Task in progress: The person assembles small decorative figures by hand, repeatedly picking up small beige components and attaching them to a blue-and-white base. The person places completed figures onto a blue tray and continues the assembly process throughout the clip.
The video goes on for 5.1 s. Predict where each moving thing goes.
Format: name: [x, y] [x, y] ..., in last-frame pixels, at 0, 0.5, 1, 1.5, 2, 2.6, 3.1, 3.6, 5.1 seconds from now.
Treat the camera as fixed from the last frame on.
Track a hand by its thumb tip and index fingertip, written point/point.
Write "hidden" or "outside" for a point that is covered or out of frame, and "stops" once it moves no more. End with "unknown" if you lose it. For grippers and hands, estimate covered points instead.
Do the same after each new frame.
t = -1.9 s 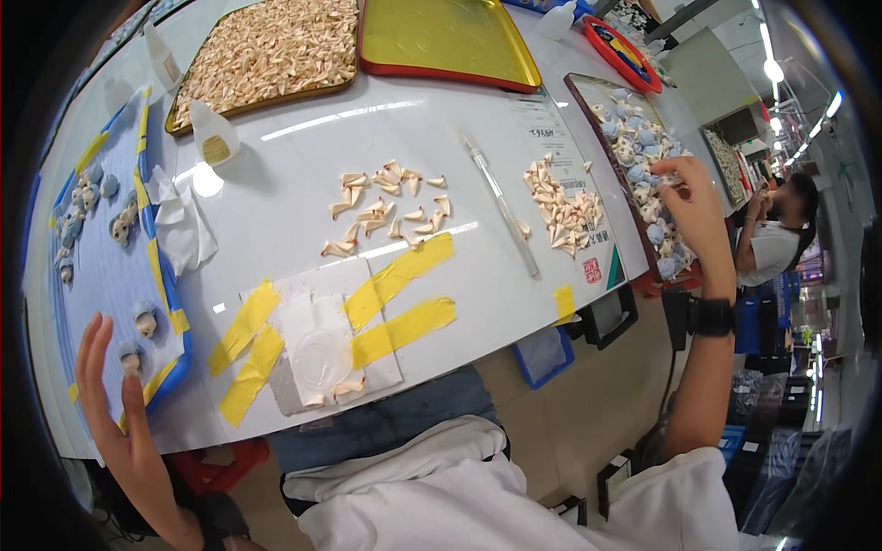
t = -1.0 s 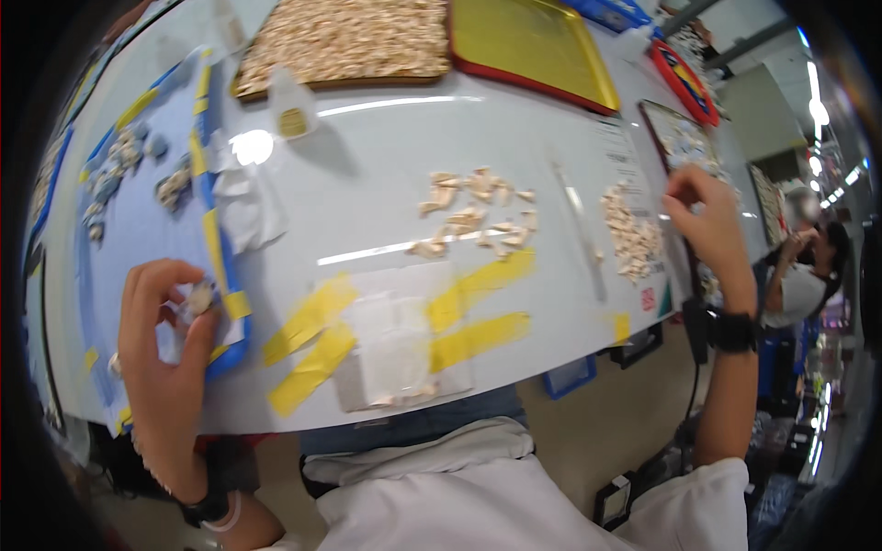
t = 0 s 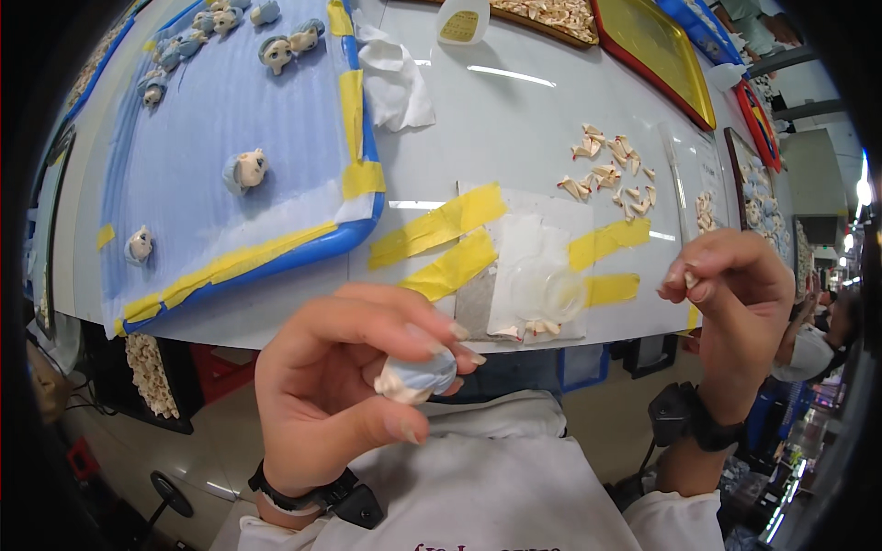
blue-haired doll head: [416, 375] [433, 386] [469, 378] [510, 412] [486, 402] [434, 353] [446, 368] [429, 376] [466, 392]
small beige pointed ear: [690, 278] [596, 296] [568, 291] [535, 418] [513, 398] [445, 361] [457, 376] [439, 383] [430, 380]
small beige pointed ear: hidden hidden hidden hidden hidden hidden hidden [708, 220] [585, 294]
left hand: [437, 440]/[401, 329] [467, 446]/[429, 348] [495, 450]/[459, 333] [527, 456]/[514, 378] [504, 423]/[476, 354] [474, 394]/[420, 313] [478, 408]/[432, 328] [455, 412]/[424, 341] [496, 457]/[451, 350]
right hand: [691, 285]/[703, 269] [620, 295]/[634, 274] [592, 289]/[611, 270] [541, 402]/[572, 395] [642, 293]/[670, 260] [645, 163]/[641, 154] [660, 219]/[658, 196] [721, 228]/[722, 208] [615, 302]/[615, 293]

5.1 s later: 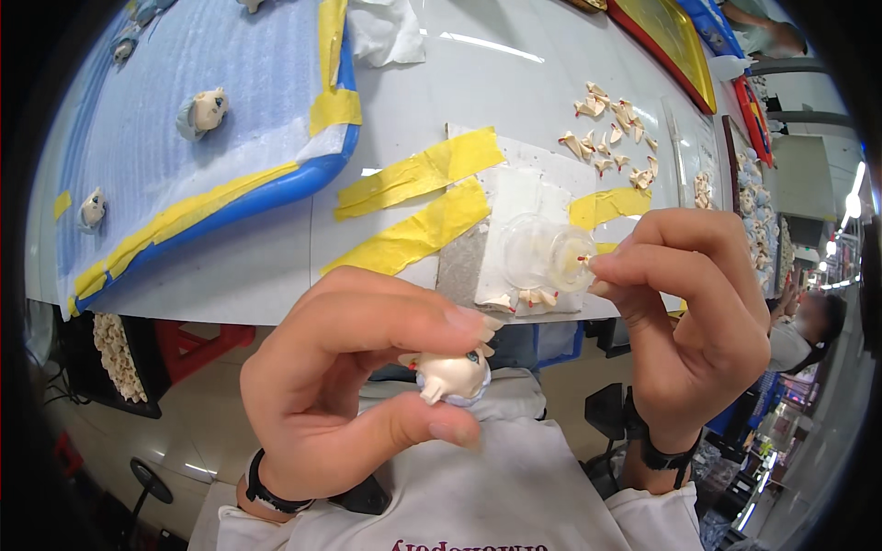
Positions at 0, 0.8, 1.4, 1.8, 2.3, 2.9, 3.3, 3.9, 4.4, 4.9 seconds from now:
blue-haired doll head: [452, 375] [504, 395] [598, 366] [759, 256] hidden hidden hidden hidden hidden hidden
blue-haired doll head: [92, 209] [92, 209] [92, 209] [92, 209] [177, 126] [478, 290] [546, 358] [470, 350] [437, 351] [453, 360]
small beige pointed ear: [409, 361] [463, 412] hidden hidden hidden hidden hidden hidden hidden hidden
small beige pointed ear: [588, 262] [530, 388] hidden hidden hidden hidden hidden hidden hidden hidden
small beige pointed ear: hidden hidden hidden hidden hidden hidden hidden [721, 276] [709, 237] [584, 260]
left hand: [493, 457]/[435, 323] [545, 492]/[485, 333] [507, 407]/[530, 362] [96, 220]/[97, 168] [147, 171]/[158, 152] [296, 351]/[234, 242] [438, 405]/[375, 295] [476, 406]/[452, 301] [452, 418]/[417, 289] [447, 433]/[433, 317]
right hand: [620, 274]/[625, 263] [529, 391]/[557, 383] [596, 388]/[626, 300] [759, 261]/[763, 245] [706, 223]/[710, 209] [736, 214]/[731, 200] [761, 249]/[756, 232] [714, 288]/[731, 266] [711, 247]/[725, 230] [618, 256]/[630, 240]

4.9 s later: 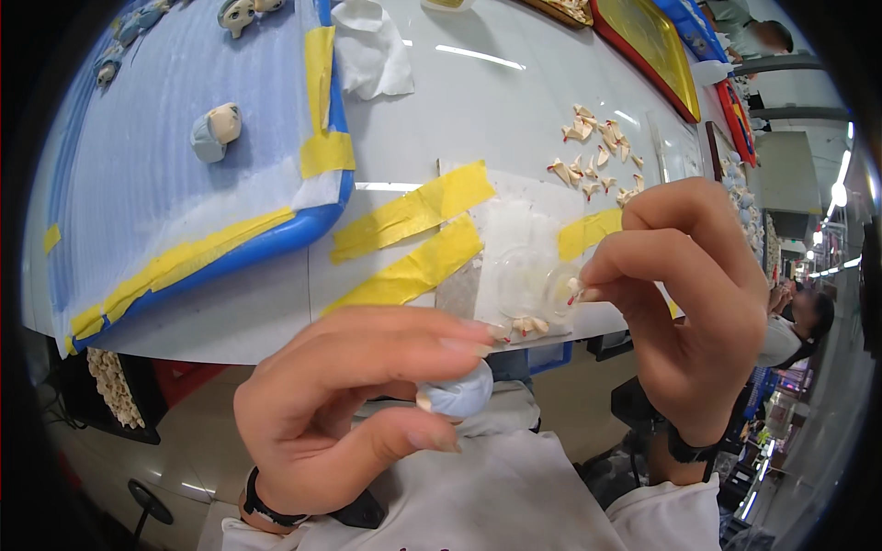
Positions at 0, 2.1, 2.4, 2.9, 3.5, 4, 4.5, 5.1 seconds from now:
blue-haired doll head: [456, 391] [432, 382] [429, 372] [428, 401] [429, 405] [422, 416] [446, 397] [527, 436]
small beige pointed ear: [575, 289] [449, 397] [442, 389] [434, 405] [417, 412] [376, 418] [405, 395] [485, 451]
small beige pointed ear: hidden hidden hidden hidden hidden [664, 263] [568, 289] [545, 419]
left hand: [456, 461]/[437, 356] [449, 412]/[420, 346] [450, 408]/[422, 338] [445, 427]/[411, 356] [466, 441]/[393, 327] [471, 458]/[390, 359] [497, 433]/[426, 317] [553, 524]/[493, 381]
right hand: [608, 284]/[619, 271] [631, 179]/[626, 149] [624, 175]/[627, 164] [667, 158]/[654, 140] [715, 245]/[706, 231] [670, 269]/[686, 253] [612, 287]/[614, 285] [546, 408]/[585, 418]

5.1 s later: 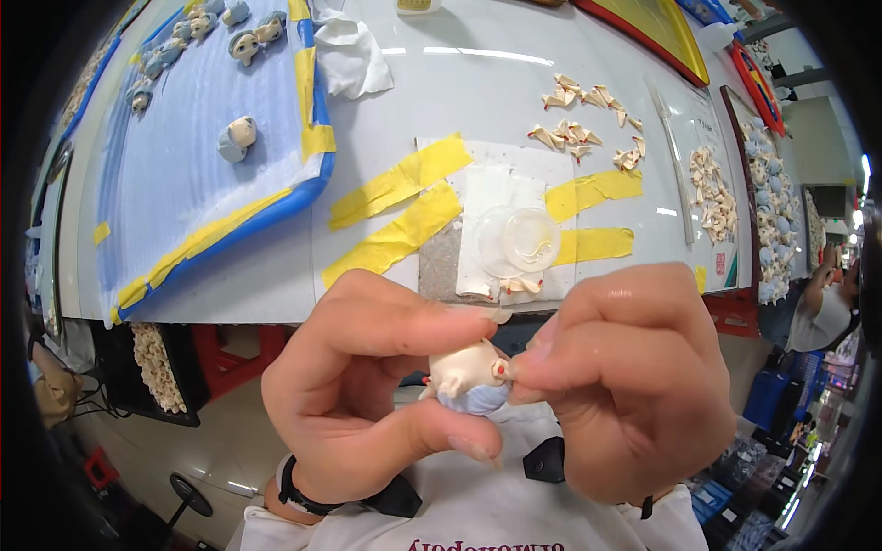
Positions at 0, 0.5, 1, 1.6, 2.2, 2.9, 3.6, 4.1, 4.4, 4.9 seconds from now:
blue-haired doll head: [470, 377] [515, 376] [779, 230] hidden hidden hidden hidden hidden hidden hidden
blue-haired doll head: [237, 138] [237, 138] [237, 138] [213, 137] [370, 265] [423, 332] [399, 320] [429, 330] [431, 343] [457, 358]
small beige pointed ear: [504, 369] [546, 373] hidden hidden hidden hidden hidden hidden hidden hidden
small beige pointed ear: hidden hidden hidden hidden [672, 133] [678, 144] [685, 180] [691, 230] [554, 240] [560, 244]
left hand: [501, 488]/[446, 324] [539, 407]/[524, 347] [246, 158]/[255, 107] [186, 172]/[191, 154] [363, 341]/[315, 277] [443, 383]/[413, 330] [430, 378]/[391, 323] [428, 374]/[413, 266] [432, 385]/[426, 303] [466, 428]/[450, 309]
right hand: [517, 364]/[539, 365] [538, 455]/[578, 343] [784, 238]/[784, 216] [721, 181]/[719, 166] [742, 178]/[738, 169] [694, 150]/[698, 144] [750, 161]/[748, 154] [698, 231]/[716, 205] [590, 237]/[595, 213] [586, 248]/[597, 223]

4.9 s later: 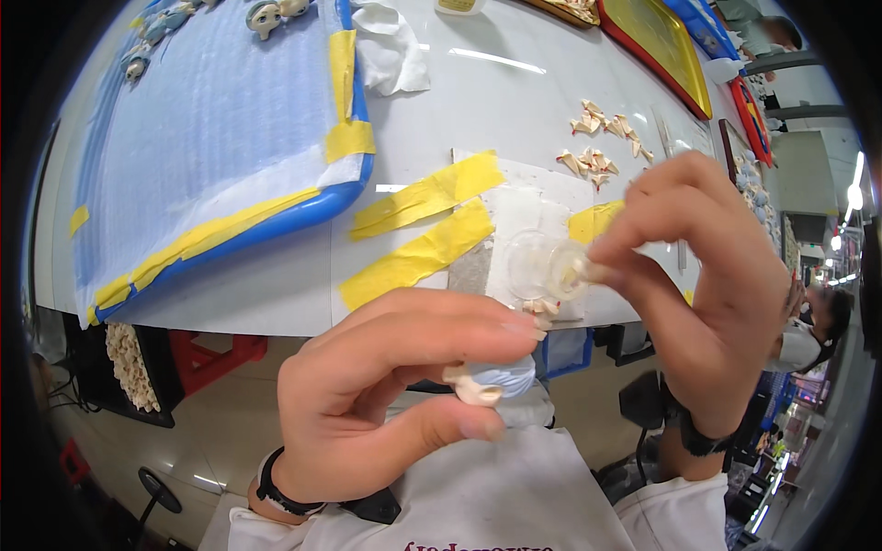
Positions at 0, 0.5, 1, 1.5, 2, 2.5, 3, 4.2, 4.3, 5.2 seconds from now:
blue-haired doll head: [493, 377] [523, 397] [456, 357] [401, 325] [405, 337] [425, 355] [442, 358] [517, 383] [523, 392] [663, 317]
small beige pointed ear: [583, 267] [543, 408] [491, 359] [424, 337] [426, 346] [409, 369] [419, 393] hidden hidden hidden
small beige pointed ear: hidden hidden hidden [603, 171] [684, 196] [698, 291] [642, 255] [583, 387] [570, 389] hidden
left hand: [506, 446]/[495, 331] [542, 450]/[533, 366] [508, 416]/[453, 318] [456, 383]/[382, 288] [438, 379]/[405, 296] [489, 419]/[402, 294] [485, 444]/[417, 352] [571, 470]/[494, 319] [560, 491]/[503, 339] [546, 423]/[518, 352]
right hand: [612, 276]/[633, 257] [547, 400]/[584, 395] [653, 264]/[671, 230] [626, 171]/[628, 159] [699, 198]/[694, 184] [716, 300]/[701, 277] [647, 263]/[663, 251] [588, 396]/[611, 363] [566, 403]/[598, 369] [661, 353]/[678, 278]

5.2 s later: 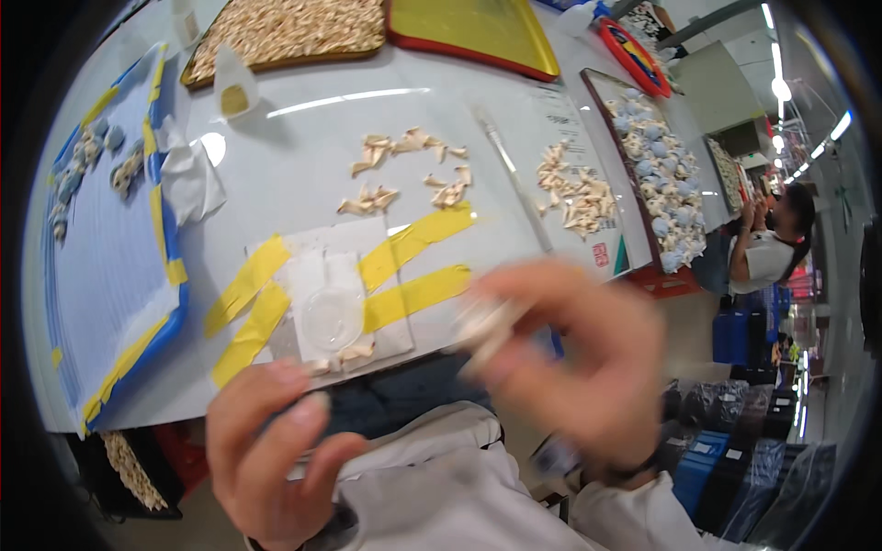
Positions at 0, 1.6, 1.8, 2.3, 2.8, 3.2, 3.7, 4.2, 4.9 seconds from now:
blue-haired doll head: [121, 179] [79, 235] [49, 332] [246, 407] [221, 416] [270, 416] [332, 453] [277, 412] [242, 393]
small beige pointed ear: hidden hidden hidden [532, 226] [373, 313] [373, 346] [370, 455] [316, 412] [277, 406]
left hand: [367, 451]/[293, 398] [94, 239]/[98, 218] [59, 336]/[66, 300] [292, 434]/[265, 378] [256, 438]/[244, 380] [313, 461]/[288, 387] [376, 469]/[335, 422] [353, 447]/[276, 381] [308, 433]/[244, 373]
right hand: [493, 365]/[491, 282] [629, 150]/[626, 147] [646, 179]/[632, 176] [543, 229]/[545, 206] [398, 299]/[375, 284] [376, 352]/[377, 326] [374, 446]/[388, 450] [446, 287]/[442, 265] [478, 157]/[480, 147]

